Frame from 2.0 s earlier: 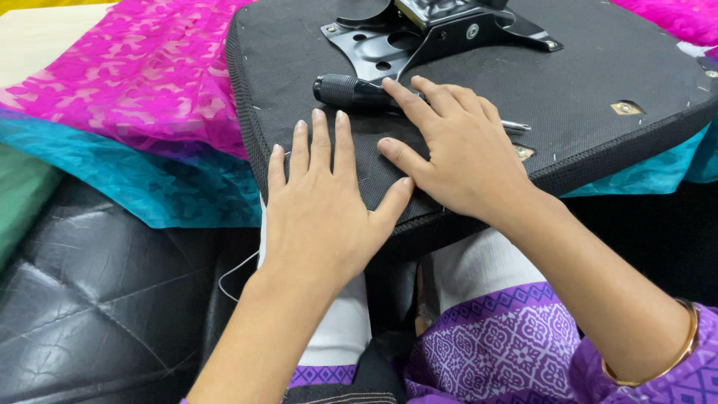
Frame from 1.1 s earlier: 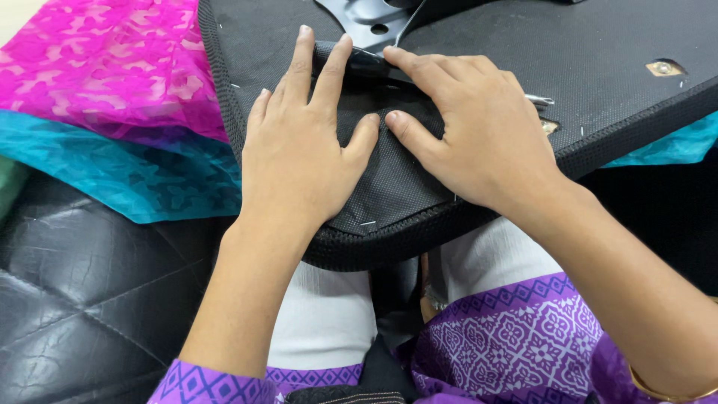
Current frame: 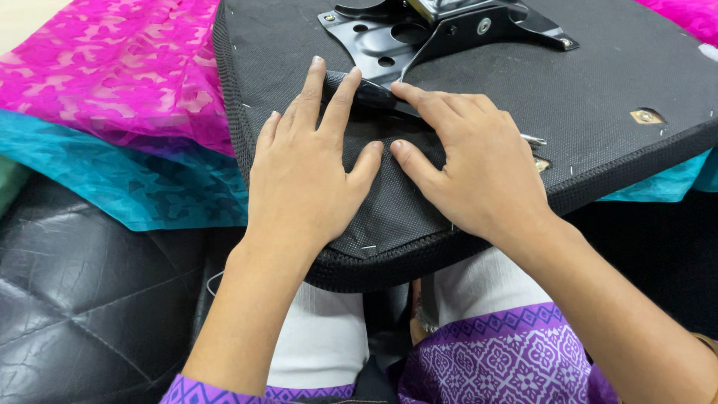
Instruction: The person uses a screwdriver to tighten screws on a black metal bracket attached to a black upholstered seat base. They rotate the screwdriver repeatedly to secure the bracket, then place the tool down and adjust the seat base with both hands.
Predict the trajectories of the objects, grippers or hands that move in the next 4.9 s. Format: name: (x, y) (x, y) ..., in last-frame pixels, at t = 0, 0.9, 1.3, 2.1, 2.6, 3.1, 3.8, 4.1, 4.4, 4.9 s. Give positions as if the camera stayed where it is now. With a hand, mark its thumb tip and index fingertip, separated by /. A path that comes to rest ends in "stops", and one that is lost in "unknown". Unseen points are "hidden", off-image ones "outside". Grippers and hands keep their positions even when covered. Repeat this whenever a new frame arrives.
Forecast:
black-handled screwdriver: (393, 99) (416, 69) (429, 66) (425, 69) (418, 74) stops
left hand: (377, 148)/(350, 68) (403, 127)/(339, 19) (419, 143)/(379, 89) (417, 140)/(373, 78) (414, 137)/(373, 84) stops
right hand: (396, 149)/(397, 85) (425, 81)/(430, 68) (436, 75)/(443, 69) (432, 81)/(440, 70) (426, 86)/(429, 72) stops

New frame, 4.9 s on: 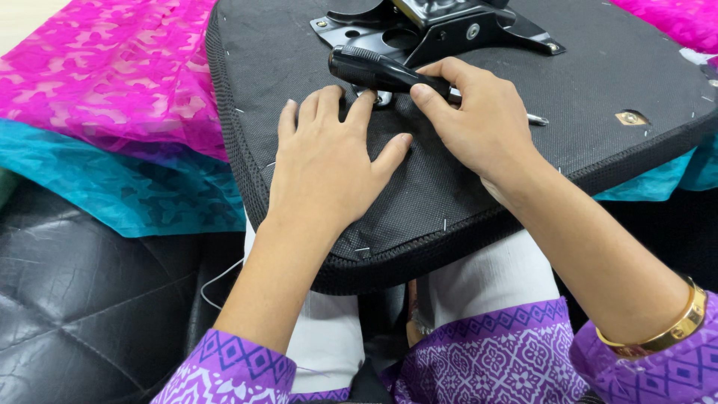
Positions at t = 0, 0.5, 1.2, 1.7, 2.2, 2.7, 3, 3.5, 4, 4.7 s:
black-handled screwdriver: (408, 79) (409, 76) (408, 98) (400, 105) (400, 105) (400, 105) (400, 105) (400, 105) (397, 84) (395, 69)
black office chair seat with metal bracket: (463, 53) (463, 53) (466, 51) (464, 52) (465, 52) (463, 50) (466, 50) (468, 52) (489, 47) (467, 31)
left hand: (406, 140)/(363, 90) (313, 158)/(228, 122) (295, 157)/(227, 152) (293, 157)/(229, 153) (291, 155)/(228, 154) (290, 156)/(227, 153) (291, 156)/(224, 151) (276, 145)/(175, 116) (262, 96)/(154, 54) (353, 89)/(329, 86)
right hand: (416, 90)/(418, 76) (415, 93)/(418, 74) (406, 119)/(412, 88) (371, 164)/(377, 59) (374, 198)/(377, 103) (374, 209)/(370, 121) (379, 200)/(378, 132) (394, 163)/(399, 127) (367, 140)/(374, 99) (404, 74)/(405, 62)

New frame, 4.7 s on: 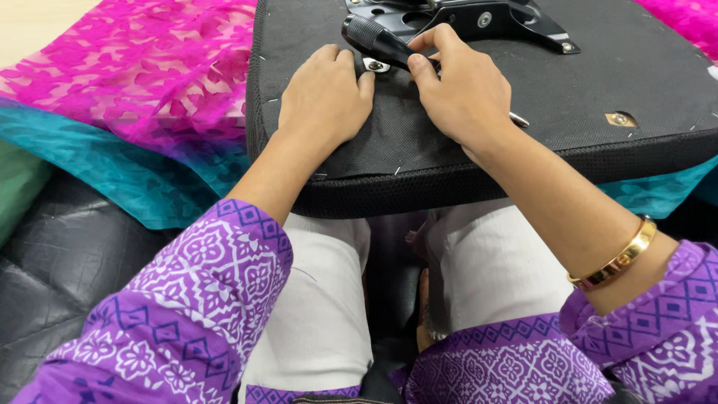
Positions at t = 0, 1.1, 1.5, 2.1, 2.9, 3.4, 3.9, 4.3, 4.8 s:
black-handled screwdriver: (406, 56) (406, 61) (408, 60) (409, 58) (405, 52) (449, 41) (501, 56) (522, 65) (517, 59)
left hand: (368, 74)/(347, 70) (382, 83)/(359, 74) (406, 97)/(365, 50) (409, 99)/(369, 54) (402, 93)/(374, 57) (363, 97)/(334, 57) (372, 91)/(321, 59) (349, 83)/(314, 50) (352, 154)/(275, 146)
right hand: (415, 61)/(417, 51) (415, 65)/(417, 51) (418, 64)/(421, 51) (419, 62)/(422, 52) (417, 51)/(419, 45) (444, 59)/(436, 40) (489, 86)/(478, 55) (519, 103)/(489, 57) (556, 84)/(534, 64)

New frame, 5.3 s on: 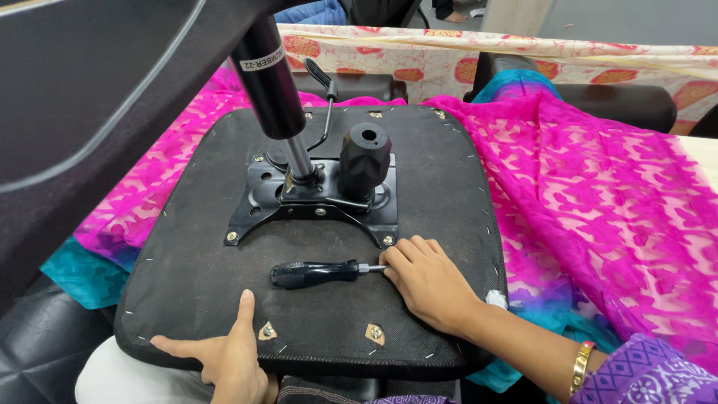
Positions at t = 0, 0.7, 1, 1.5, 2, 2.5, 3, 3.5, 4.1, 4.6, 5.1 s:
black-handled screwdriver: (339, 270) (351, 257) (375, 209) (373, 223) (367, 229) (367, 231) (371, 231) (370, 229) (365, 230) (364, 238) (368, 235)
left hand: (251, 300)/(156, 351) (274, 264)/(210, 242) (339, 264)/(295, 239) (385, 306)/(327, 243) (381, 309)/(326, 242) (382, 309)/(329, 242) (387, 308)/(329, 242) (384, 311)/(325, 248) (384, 312)/(332, 238) (382, 324)/(329, 244) (393, 323)/(333, 242)
right hand: (385, 275)/(385, 265) (397, 265)/(401, 260) (416, 228)/(433, 250) (413, 237)/(422, 263) (410, 240)/(416, 262) (408, 243)/(416, 266) (411, 242)/(420, 259) (406, 243)/(416, 259) (403, 246)/(415, 260) (402, 256)/(407, 267) (402, 256)/(405, 254)

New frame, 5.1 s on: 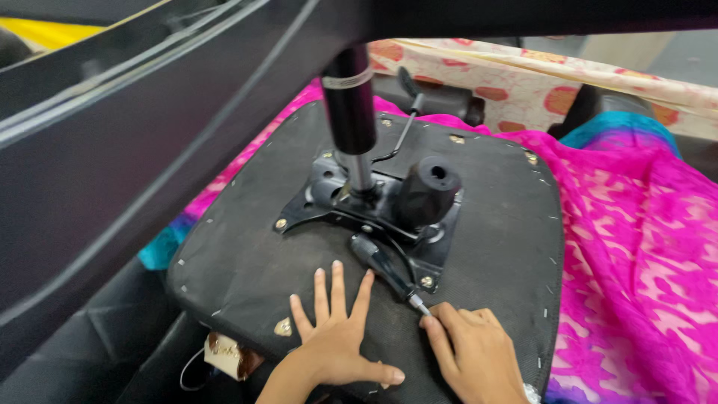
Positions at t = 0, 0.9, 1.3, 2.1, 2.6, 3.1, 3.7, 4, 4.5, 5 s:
black-handled screwdriver: (398, 283) (403, 270) (402, 273) (450, 233) (496, 277) (449, 287) (414, 299) (402, 302) (394, 317) (389, 299)
left hand: (396, 388)/(361, 274) (404, 374)/(370, 261) (399, 378)/(370, 261) (398, 366)/(365, 267) (371, 337)/(371, 281) (372, 342)/(368, 283) (396, 359)/(384, 336) (385, 355)/(382, 330) (388, 357)/(385, 341) (389, 360)/(382, 343)
right hand: (428, 320)/(432, 317) (430, 309)/(439, 313) (428, 314)/(437, 319) (464, 292)/(452, 300) (444, 314)/(437, 309) (403, 337)/(396, 332) (386, 340)/(384, 330) (377, 348)/(385, 337) (373, 360)/(377, 346) (363, 346)/(383, 263)

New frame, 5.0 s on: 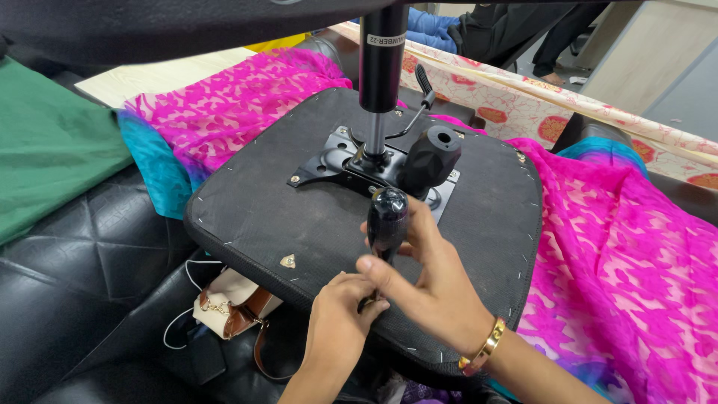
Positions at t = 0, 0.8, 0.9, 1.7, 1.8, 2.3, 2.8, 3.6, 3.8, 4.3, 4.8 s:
black-handled screwdriver: (385, 241) (376, 243) (366, 246) (387, 248) (387, 249) (367, 251) (360, 237) (380, 243) (373, 238) (371, 235) (383, 236)
left hand: (383, 307)/(376, 294) (380, 307)/(376, 296) (377, 307)/(372, 298) (383, 310)/(377, 309) (382, 313)/(377, 305) (378, 314)/(376, 299) (382, 309)/(372, 305) (386, 299)/(382, 296) (386, 291)/(375, 296) (386, 294)/(375, 298) (385, 300)/(384, 290)
right hand: (364, 261)/(382, 195) (371, 226)/(358, 173) (363, 234)/(350, 176) (360, 238)/(374, 198) (359, 242)/(373, 204) (362, 263)/(340, 213) (327, 240)/(332, 195) (361, 232)/(359, 183) (354, 242)/(352, 194) (348, 234)/(348, 189) (358, 230)/(368, 189)

